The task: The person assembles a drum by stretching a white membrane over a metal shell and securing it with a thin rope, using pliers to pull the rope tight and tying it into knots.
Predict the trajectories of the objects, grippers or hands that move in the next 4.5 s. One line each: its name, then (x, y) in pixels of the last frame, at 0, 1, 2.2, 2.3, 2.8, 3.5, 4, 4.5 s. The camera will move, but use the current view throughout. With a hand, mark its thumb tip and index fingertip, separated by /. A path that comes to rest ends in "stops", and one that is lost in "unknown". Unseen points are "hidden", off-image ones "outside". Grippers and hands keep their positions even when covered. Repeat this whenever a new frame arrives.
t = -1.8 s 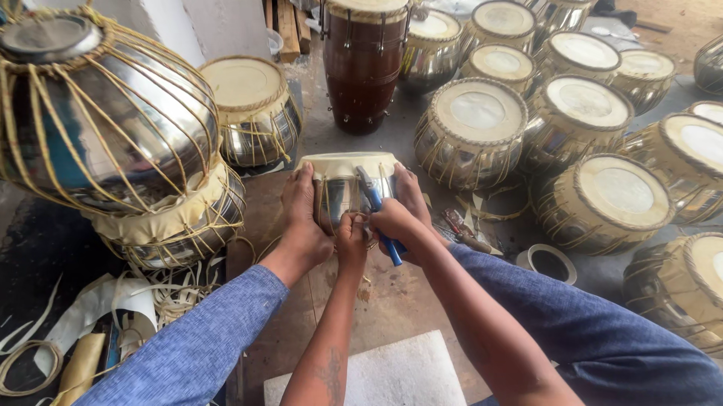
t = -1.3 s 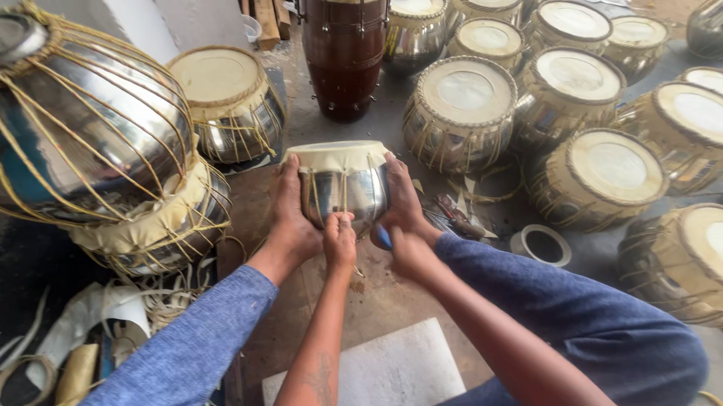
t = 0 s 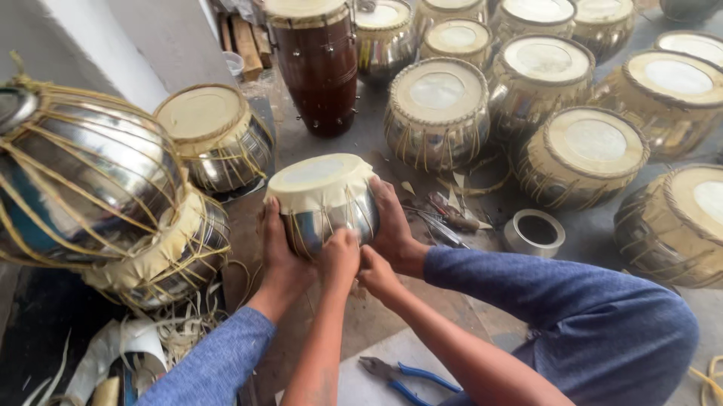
small steel drum with white membrane: (325, 205) (328, 205) (317, 199) (317, 198) (312, 189) (322, 193) (315, 196) (322, 199)
blue-handled pliers: (404, 378) (386, 366) (352, 219) (349, 216) (336, 199) (389, 376) stops
thin beige lacing rope: (351, 226) (345, 236) (334, 222) (333, 218) (324, 216) (327, 211) (329, 223) (350, 236)
left hand: (351, 234)/(349, 239) (342, 214)/(346, 223) (335, 215)/(337, 221) (333, 213)/(336, 219) (328, 216)/(331, 223) (332, 224)/(330, 225) (335, 233)/(332, 232) (339, 241)/(333, 238)
right hand: (357, 267)/(357, 256) (393, 386)/(389, 363) (351, 230)/(348, 198) (347, 224)/(346, 205) (342, 216)/(341, 215) (378, 289)/(378, 290) (345, 210)/(355, 207) (359, 239)/(357, 243)

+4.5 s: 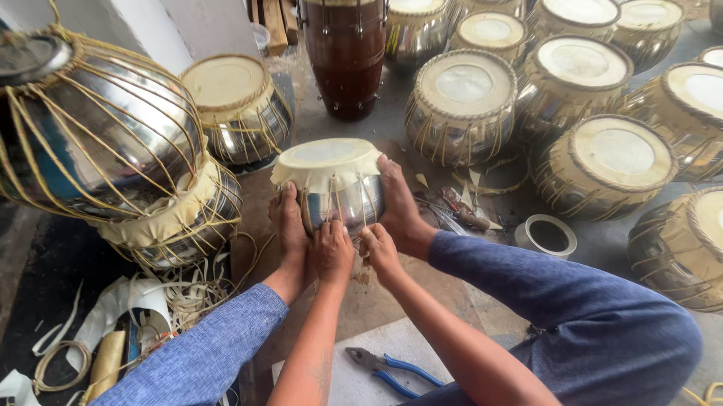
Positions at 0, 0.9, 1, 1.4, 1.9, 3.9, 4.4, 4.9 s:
small steel drum with white membrane: (332, 186) (327, 189) (315, 186) (331, 192) (336, 179) (336, 175) (317, 162) (316, 173)
blue-handled pliers: (389, 370) (389, 370) (389, 370) (377, 356) (396, 243) (361, 193) (381, 283) (374, 329)
thin beige lacing rope: (357, 226) (353, 219) (345, 217) (347, 210) (347, 198) (354, 220) (327, 199) (320, 200)
left hand: (345, 230)/(340, 227) (354, 204)/(354, 208) (348, 206)/(354, 210) (348, 209)/(348, 212) (347, 194)/(351, 208) (300, 169)/(296, 154) (322, 191)/(324, 195) (322, 201)/(324, 204)
right hand: (366, 230)/(363, 233) (351, 246)/(349, 222) (353, 273)/(349, 247) (385, 372)/(383, 350) (384, 253)/(382, 235) (353, 201)/(357, 212) (372, 302)/(368, 297) (351, 251)/(342, 243)

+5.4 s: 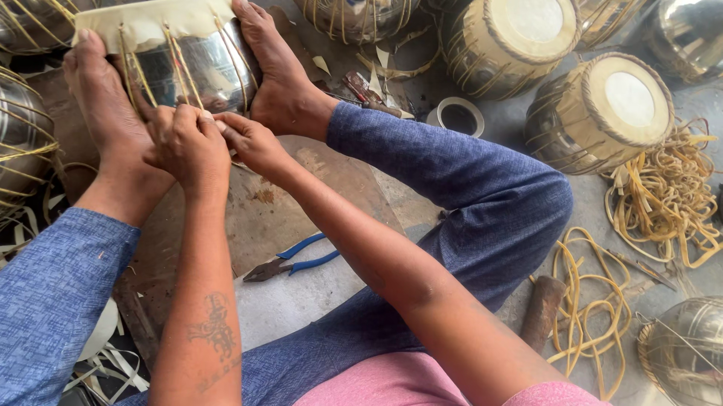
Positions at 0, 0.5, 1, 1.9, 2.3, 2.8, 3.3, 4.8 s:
small steel drum with white membrane: (175, 54) (177, 67) (179, 67) (182, 63) (193, 62) (187, 50) (194, 62) (201, 84)
thin beige lacing rope: (199, 108) (219, 126) (221, 128) (213, 123) (227, 122) (227, 111) (243, 138) (240, 132)
left hand: (205, 117)/(202, 123) (162, 75)/(127, 39) (174, 77)/(139, 33) (210, 88)/(207, 102) (215, 92)/(209, 102) (223, 108)/(216, 112) (217, 115)/(219, 124) (229, 107)/(237, 113)
right hand: (216, 127)/(206, 120) (224, 136)/(220, 149) (224, 136)/(219, 149) (225, 142)/(220, 147) (251, 92)/(252, 75) (243, 93)/(256, 85) (253, 150)/(251, 147) (320, 256)/(299, 242)

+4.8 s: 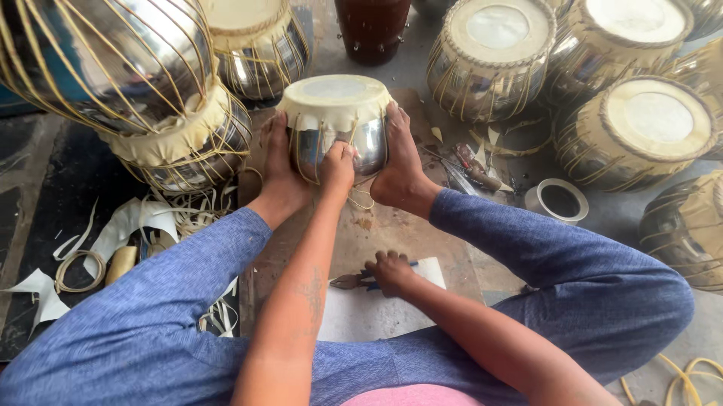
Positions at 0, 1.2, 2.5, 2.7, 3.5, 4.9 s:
small steel drum with white membrane: (336, 126) (337, 123) (332, 111) (331, 112) (335, 128) (339, 129)
blue-handled pliers: (367, 279) (361, 148) (370, 280) (370, 280) (370, 280) (370, 292)
thin beige lacing rope: (351, 164) (350, 159) (335, 146) (340, 150) (365, 181) (350, 177)
left hand: (349, 145)/(353, 150) (349, 144)/(352, 150) (326, 136)/(322, 133) (301, 111)/(297, 106) (346, 173)/(342, 174) (348, 150)/(352, 157)
right hand: (385, 286)/(370, 268) (364, 163)/(371, 152) (373, 91)/(370, 93) (369, 127)/(378, 116) (363, 205)/(366, 197) (387, 301)/(383, 293)

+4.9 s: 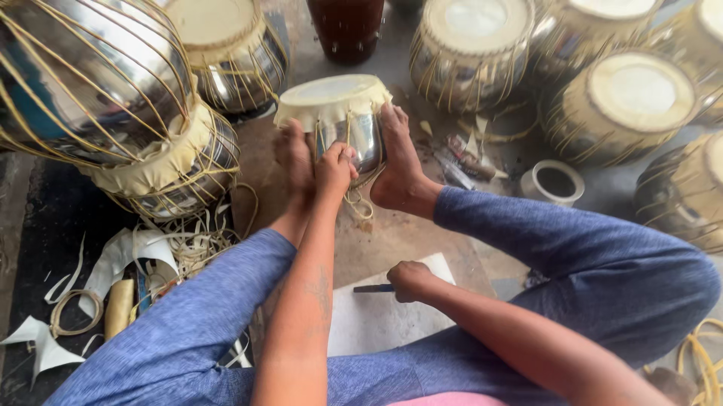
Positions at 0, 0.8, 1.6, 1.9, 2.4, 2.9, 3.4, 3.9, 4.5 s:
small steel drum with white membrane: (337, 126) (331, 116) (331, 110) (326, 104) (319, 110) (332, 112) (347, 133) (338, 113) (330, 117)
blue-handled pliers: (384, 289) (368, 155) (362, 128) (350, 118) (372, 225) (380, 274) stops
thin beige lacing rope: (352, 175) (351, 157) (350, 144) (343, 137) (327, 156) (356, 163) (368, 172) (357, 161) (361, 153)
left hand: (349, 147)/(353, 153) (347, 145)/(351, 148) (321, 125)/(307, 120) (345, 143)/(346, 144) (318, 147)/(323, 149) (350, 175)/(345, 167) (327, 153)/(325, 150) (352, 168)/(347, 169) (375, 151)/(369, 157)
right hand: (401, 295)/(396, 287) (365, 176)/(372, 157) (362, 139)/(364, 140) (351, 134)/(351, 132) (385, 235)/(382, 217) (378, 156)/(376, 154) (383, 159)/(381, 153) (370, 170)/(367, 179) (363, 177)/(362, 162)

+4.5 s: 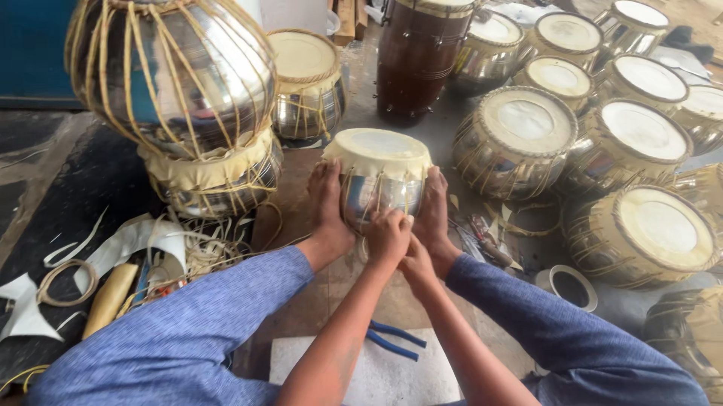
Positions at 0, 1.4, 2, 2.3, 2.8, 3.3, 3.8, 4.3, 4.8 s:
small steel drum with white membrane: (378, 178) (380, 179) (378, 172) (375, 171) (374, 166) (378, 160) (377, 167) stops
blue-handled pliers: (385, 337) (431, 273) (404, 226) (401, 206) (403, 189) (403, 185) (408, 342) (395, 342) (395, 342)
thin beige lacing rope: (398, 217) (379, 216) (384, 203) (384, 201) (383, 194) (383, 192) (374, 202) (376, 216) (383, 211)
left hand: (411, 219)/(404, 222) (384, 203)/(384, 207) (386, 205)/(387, 207) (387, 202)/(388, 205) (384, 193)/(384, 196) (384, 199)/(385, 202) (376, 212)/(375, 212) (380, 225)/(379, 225) (383, 230)/(378, 226)
right hand: (394, 239)/(396, 225) (422, 293)/(420, 281) (396, 247)/(400, 225) (395, 229)/(402, 210) (397, 201)/(397, 193) (397, 197)/(395, 191) (429, 134)/(404, 139) (390, 153)/(403, 130) (400, 194)/(410, 184)

